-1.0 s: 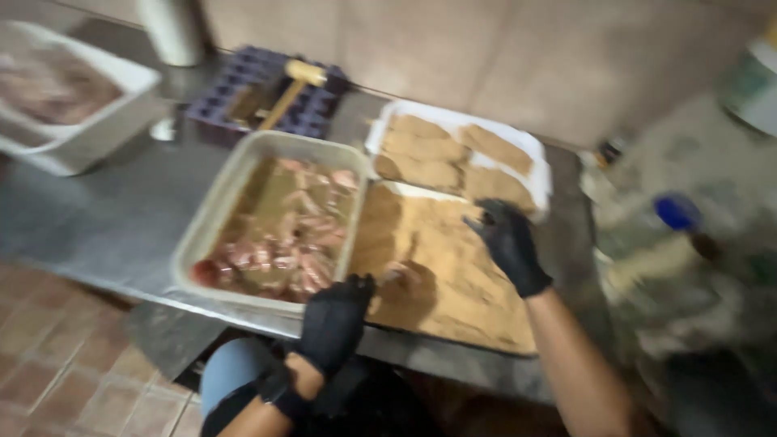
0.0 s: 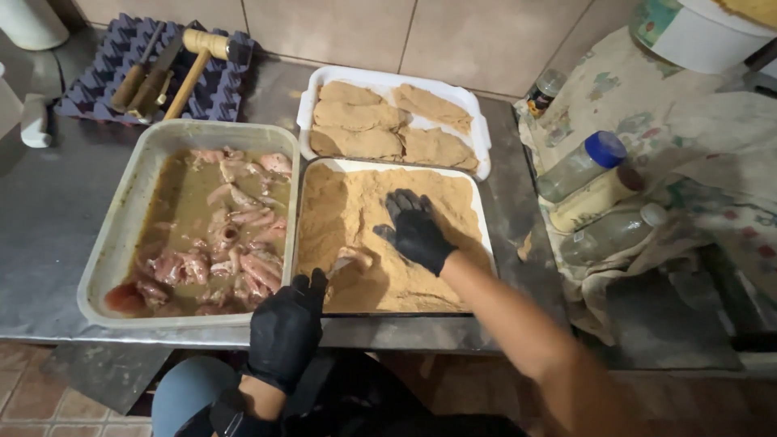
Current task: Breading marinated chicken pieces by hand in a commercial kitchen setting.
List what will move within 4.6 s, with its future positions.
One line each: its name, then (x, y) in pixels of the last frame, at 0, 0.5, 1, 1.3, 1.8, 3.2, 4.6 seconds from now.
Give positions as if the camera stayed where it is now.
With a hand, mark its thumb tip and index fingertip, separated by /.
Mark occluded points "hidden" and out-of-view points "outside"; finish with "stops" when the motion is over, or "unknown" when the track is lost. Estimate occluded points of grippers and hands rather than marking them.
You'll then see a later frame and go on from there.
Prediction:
metal fork: (335, 268) (334, 265) (336, 267) (333, 270) (333, 269) (331, 278) (231, 221)
left hand: (297, 297)/(318, 267) (301, 300)/(314, 270) (302, 303)/(316, 270) (307, 294)/(317, 276) (303, 295)/(313, 280) (301, 315)/(312, 287) (213, 266)/(216, 238)
right hand: (377, 224)/(385, 197) (393, 208)/(409, 196) (405, 190)/(415, 164) (390, 282)/(401, 226) (419, 216)/(406, 194) (353, 233)/(355, 217) (368, 184)/(371, 172)

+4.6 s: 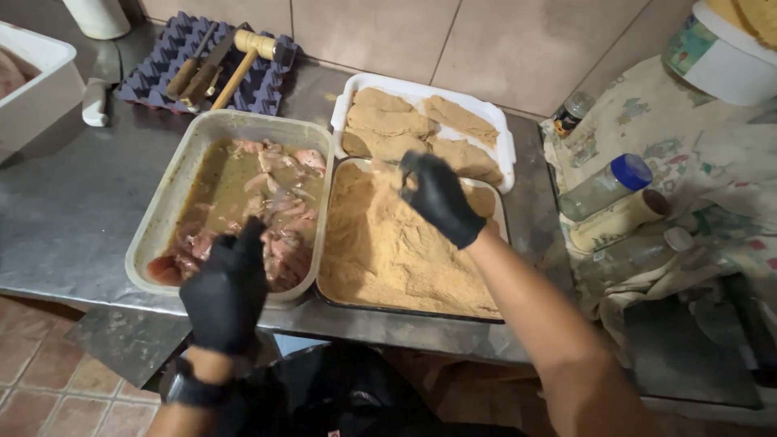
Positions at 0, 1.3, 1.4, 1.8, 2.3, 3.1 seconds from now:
left hand: (252, 247)/(258, 220) (258, 231)/(258, 216) stops
right hand: (399, 186)/(403, 175) (355, 225)/(368, 188) (354, 227)/(365, 193) (366, 209)/(381, 187) (407, 224)/(403, 191) (437, 225)/(438, 211)

